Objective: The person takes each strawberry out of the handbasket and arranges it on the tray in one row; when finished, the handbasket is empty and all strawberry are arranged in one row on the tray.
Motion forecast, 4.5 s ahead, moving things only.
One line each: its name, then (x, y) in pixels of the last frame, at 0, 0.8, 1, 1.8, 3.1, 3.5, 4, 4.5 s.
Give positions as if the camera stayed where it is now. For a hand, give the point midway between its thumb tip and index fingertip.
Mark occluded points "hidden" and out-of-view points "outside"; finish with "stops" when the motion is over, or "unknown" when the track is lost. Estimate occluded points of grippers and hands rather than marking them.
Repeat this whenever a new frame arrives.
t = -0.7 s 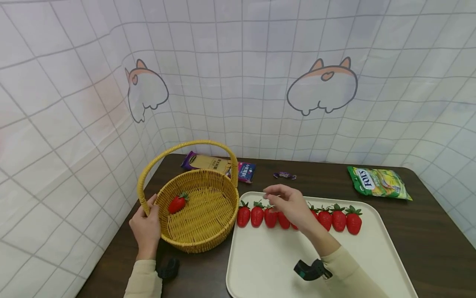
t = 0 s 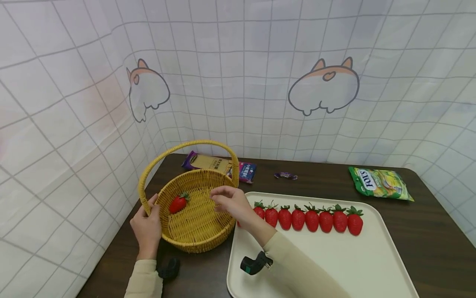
red strawberry with green leaves: (178, 204) (178, 204) (178, 204) (178, 204) (171, 223) (173, 231) (180, 236) (181, 235)

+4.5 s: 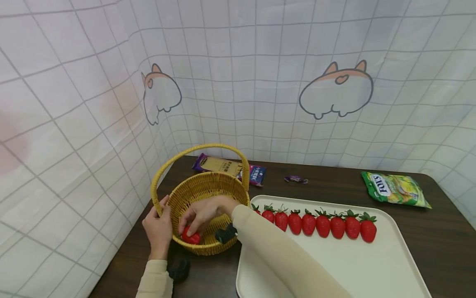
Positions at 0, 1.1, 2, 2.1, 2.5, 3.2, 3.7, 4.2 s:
red strawberry with green leaves: (191, 236) (223, 213) (293, 207) (303, 208) (333, 211) (371, 213) (392, 221) (392, 229)
right hand: (187, 230) (220, 206) (290, 201) (300, 201) (329, 203) (367, 202) (384, 211) (386, 217)

